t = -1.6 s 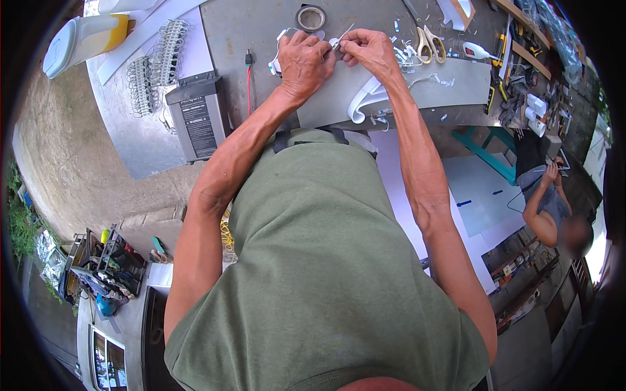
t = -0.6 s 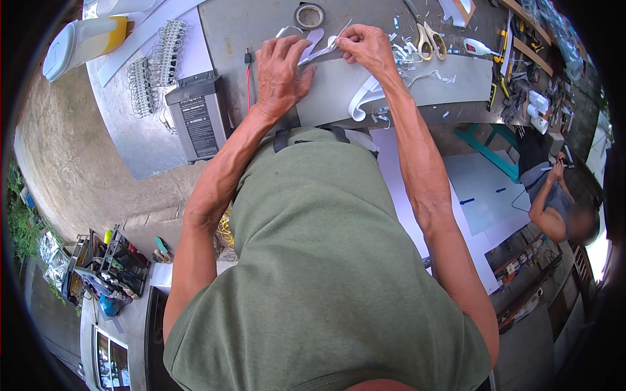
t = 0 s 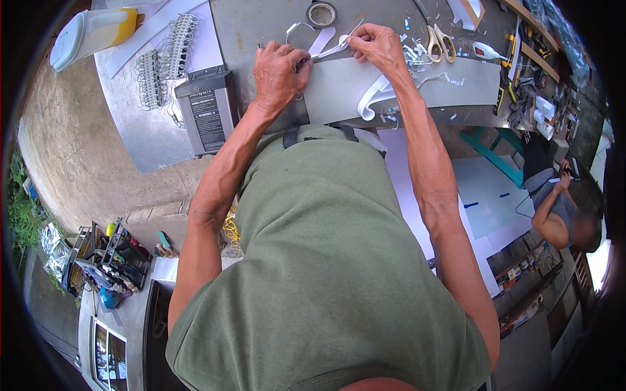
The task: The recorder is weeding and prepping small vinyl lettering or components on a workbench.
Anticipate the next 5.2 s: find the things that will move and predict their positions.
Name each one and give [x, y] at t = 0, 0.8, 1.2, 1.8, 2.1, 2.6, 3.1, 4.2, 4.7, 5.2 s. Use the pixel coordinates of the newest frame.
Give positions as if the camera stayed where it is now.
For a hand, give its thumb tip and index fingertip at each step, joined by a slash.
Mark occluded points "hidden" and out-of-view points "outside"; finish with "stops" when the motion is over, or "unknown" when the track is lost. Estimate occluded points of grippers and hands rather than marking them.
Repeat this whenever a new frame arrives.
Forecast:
white wired LED module string: [325, 53] [320, 53] [318, 54] [312, 56] [313, 56] [310, 57] [309, 56] [310, 56] [314, 56] [319, 54]
left hand: [309, 65]/[308, 57] [306, 57]/[300, 52] [280, 72]/[288, 56] [283, 65]/[289, 59] [286, 70]/[295, 52] [286, 56]/[275, 68] [289, 55]/[280, 59] [287, 58]/[291, 32] [295, 62]/[315, 35] [295, 60]/[324, 39]

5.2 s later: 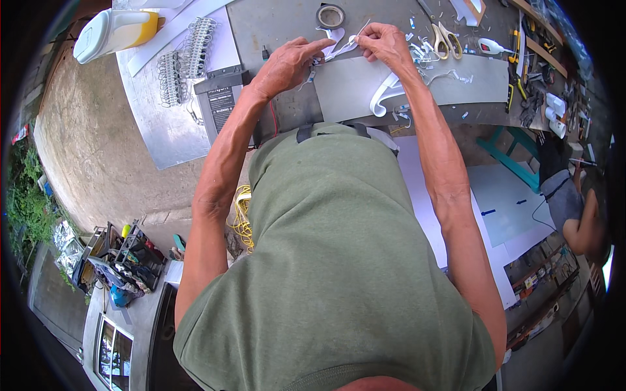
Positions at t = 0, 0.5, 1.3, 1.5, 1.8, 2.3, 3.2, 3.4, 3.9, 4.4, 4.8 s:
white wired LED module string: [331, 55] [328, 55] [350, 44] [352, 45] [349, 45] [344, 47] [345, 51] [343, 51] [346, 48] [352, 48] [352, 48]
left hand: [308, 61]/[334, 40] [320, 80]/[299, 76] [347, 51]/[343, 45] [348, 50]/[345, 46] [346, 48]/[343, 44] [345, 50]/[342, 49] [344, 56]/[342, 54] [343, 56]/[342, 53] [347, 52]/[341, 50] [353, 52]/[347, 50] [352, 53]/[347, 53]
right hand: [357, 39]/[360, 40] [357, 36]/[360, 39] [356, 37]/[359, 39] [356, 36]/[359, 39] [354, 40]/[358, 43] [350, 42]/[347, 39] [353, 45]/[350, 48] [364, 45]/[366, 44] [381, 42]/[375, 35] [361, 39]/[362, 39] [360, 41]/[360, 43]

